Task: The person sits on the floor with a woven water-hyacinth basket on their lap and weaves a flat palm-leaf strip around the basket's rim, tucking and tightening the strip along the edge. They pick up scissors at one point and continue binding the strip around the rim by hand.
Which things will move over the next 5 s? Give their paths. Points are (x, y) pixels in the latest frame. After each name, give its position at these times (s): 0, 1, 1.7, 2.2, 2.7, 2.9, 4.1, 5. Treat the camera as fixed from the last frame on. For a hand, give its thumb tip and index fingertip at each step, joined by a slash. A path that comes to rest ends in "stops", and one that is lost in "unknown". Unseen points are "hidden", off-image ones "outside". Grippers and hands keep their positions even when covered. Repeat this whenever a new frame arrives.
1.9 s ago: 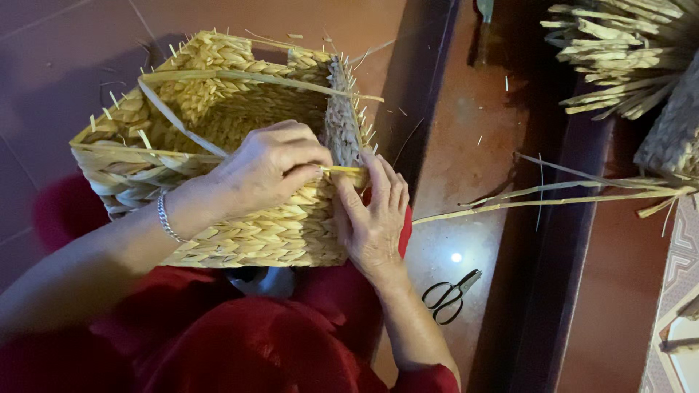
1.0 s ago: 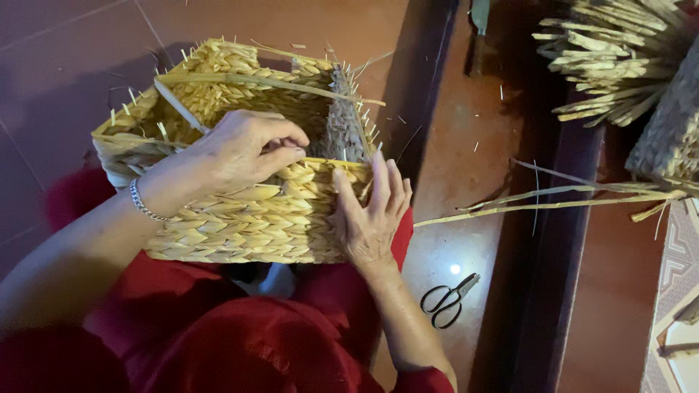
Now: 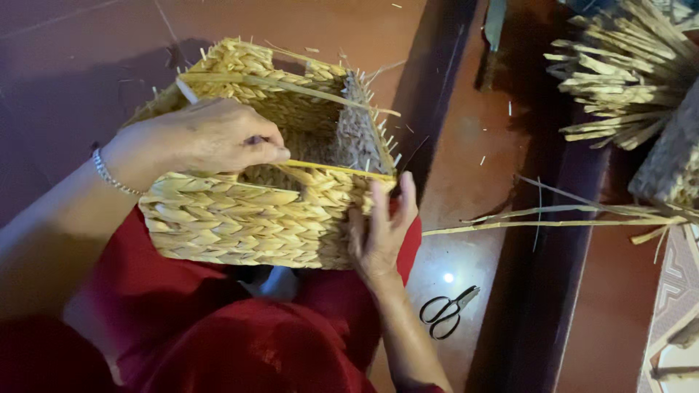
woven water-hyacinth basket: (262, 158) (290, 172) (293, 175) (296, 177) (296, 177) (296, 176) (298, 176) (291, 184)
flat palm-leaf strip: (235, 79) (350, 148) (335, 147) (324, 146) (306, 147) (329, 162) (344, 205) (410, 263)
left hand: (273, 157)/(265, 156) (343, 188)/(367, 129) unknown
right hand: (357, 205)/(377, 177) (388, 203)/(417, 177) (390, 217)/(419, 191) (365, 232)/(387, 208) (367, 236)/(376, 216) (368, 223)/(389, 204) (365, 218)/(374, 206) outside/(557, 389)

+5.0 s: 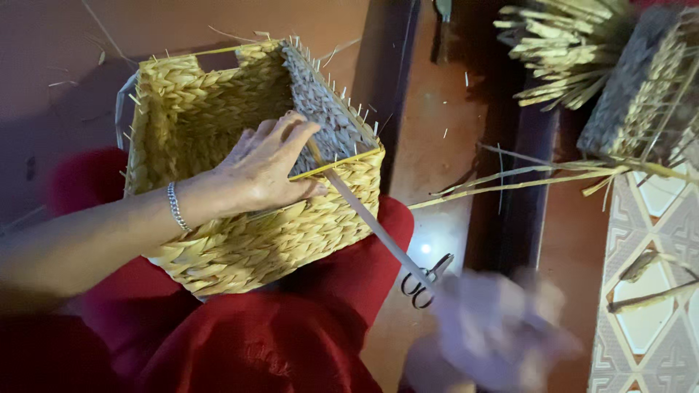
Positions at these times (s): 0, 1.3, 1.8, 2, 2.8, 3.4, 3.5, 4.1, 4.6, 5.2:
woven water-hyacinth basket: (253, 164) (251, 174) (252, 175) (252, 175) (253, 176) (250, 175) stops
flat palm-leaf strip: (377, 229) (479, 241) (364, 177) (366, 182) (410, 175) (425, 112) (425, 112) (424, 148) (423, 135) (405, 198)
left hand: (320, 193)/(315, 124) (330, 190)/(327, 175) (355, 151)/(345, 152) (357, 146)/(337, 155) (346, 174)/(352, 163) (338, 164)/(340, 156) (339, 163)/(339, 156) (342, 154)/(337, 149) (343, 159)/(341, 153) (341, 163)/(352, 142)

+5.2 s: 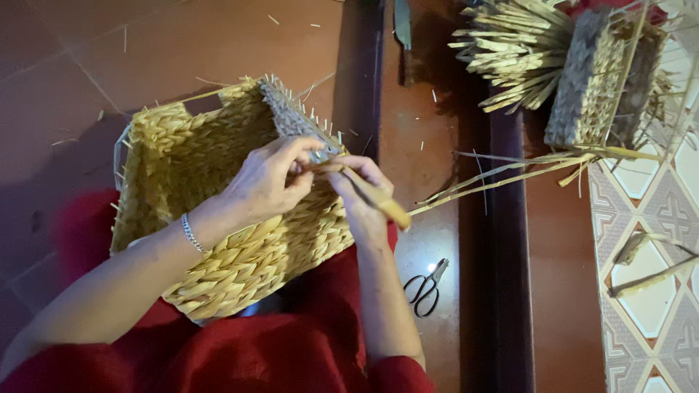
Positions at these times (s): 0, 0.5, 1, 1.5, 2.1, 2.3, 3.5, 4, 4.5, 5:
woven water-hyacinth basket: (229, 196) (227, 198) (226, 202) (231, 200) (244, 204) (244, 204) (244, 204) (244, 204) (238, 196) (237, 192)
flat palm-leaf strip: (374, 196) (396, 192) (455, 217) (455, 228) (468, 267) (446, 261) hidden (291, 100) (281, 124) (266, 125)
left hand: (309, 169)/(316, 150) (310, 187)/(317, 176) (306, 194)/(315, 187) (323, 198)/(336, 185) (436, 268)/(435, 264) (441, 245)/(437, 242) unknown
right hand: (330, 175)/(335, 162) (398, 201)/(401, 182) (538, 238)/(536, 223) (511, 250)/(510, 227) (471, 271)/(465, 252) (446, 273)/(442, 253) (458, 264)/(441, 261) (436, 263)/(412, 268) (453, 238)/(487, 240) (334, 193)/(342, 192)

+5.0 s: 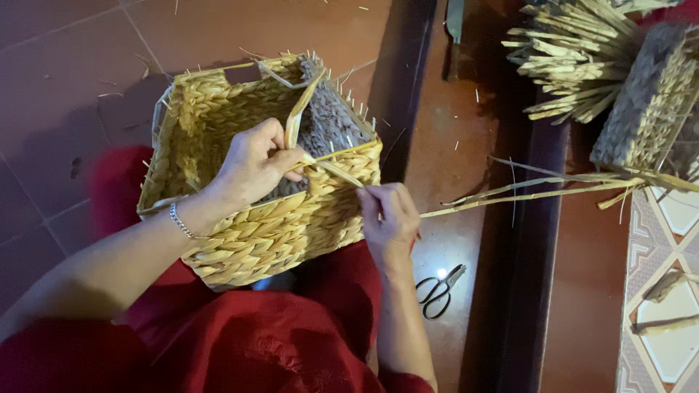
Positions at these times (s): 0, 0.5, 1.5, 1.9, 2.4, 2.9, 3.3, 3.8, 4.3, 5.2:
woven water-hyacinth basket: (260, 172) (265, 171) (271, 166) (293, 163) (301, 162) (302, 166) (300, 163) (301, 161) (312, 165) (300, 162)
flat palm-leaf strip: (300, 107) (278, 113) (227, 130) (283, 181) (379, 225) (388, 244) (393, 266) (425, 302) (290, 281) (253, 131)
left hand: (303, 150)/(290, 152) (291, 138)/(278, 121) (335, 150)/(339, 146) (366, 195)/(378, 168) (364, 210)/(373, 190) (365, 207)/(368, 200) (360, 211)/(361, 189) (349, 216)/(353, 191) (344, 189)/(350, 171) (222, 57)/(243, 89)
right hand: (360, 188)/(369, 188) (365, 205)/(384, 188) (351, 175)/(394, 146) (356, 221)/(360, 210) (372, 236)/(381, 232) (395, 261)/(392, 268) (405, 290)/(402, 286) (451, 345)/(445, 348) (349, 328)/(326, 321) (356, 207)/(349, 216)

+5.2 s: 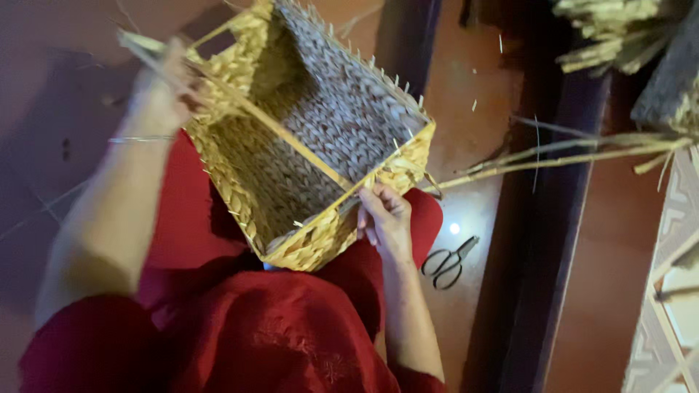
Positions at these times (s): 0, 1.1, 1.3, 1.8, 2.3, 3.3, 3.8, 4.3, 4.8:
woven water-hyacinth basket: (300, 140) (296, 153) (294, 151) (293, 146) stops
flat palm-leaf strip: (246, 106) (418, 268) (417, 308) (278, 349) (246, 178) (357, 207) (361, 220) (377, 292) (283, 219)
left hand: (199, 19)/(229, 56) (311, 204)/(311, 195) (321, 223)/(321, 202) (312, 228)/(312, 215) (263, 149)/(247, 146) (288, 165)/(285, 168) (339, 208)/(345, 195) (343, 211)/(347, 184) (302, 168)/(285, 174)
right hand: (365, 185)/(358, 195) (440, 319)/(441, 323) (437, 364)/(439, 364) (337, 381)/(312, 368) (364, 248)/(356, 234) (356, 220)/(358, 227) (357, 235)/(366, 257) (382, 364)/(387, 354) (354, 326)/(329, 319)

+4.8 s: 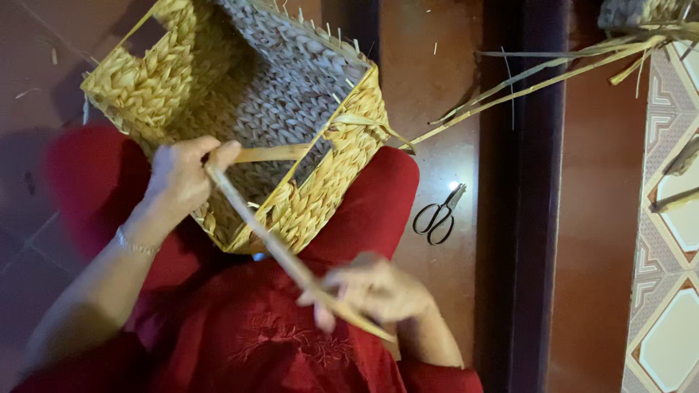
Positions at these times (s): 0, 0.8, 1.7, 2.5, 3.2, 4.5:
flat palm-leaf strip: (235, 196) (173, 120) (311, 199) (203, 217) (187, 137) (308, 193)
left hand: (247, 140)/(234, 151) (36, 24)/(82, 48) (292, 174)/(288, 171) (243, 151)/(249, 166) (155, 112)/(171, 102) (287, 189)/(283, 179)
right hand: (330, 291)/(305, 290) (301, 180)/(297, 179) (302, 230)/(314, 236) (288, 286)/(287, 279) (291, 174)/(276, 171) (303, 225)/(324, 234)

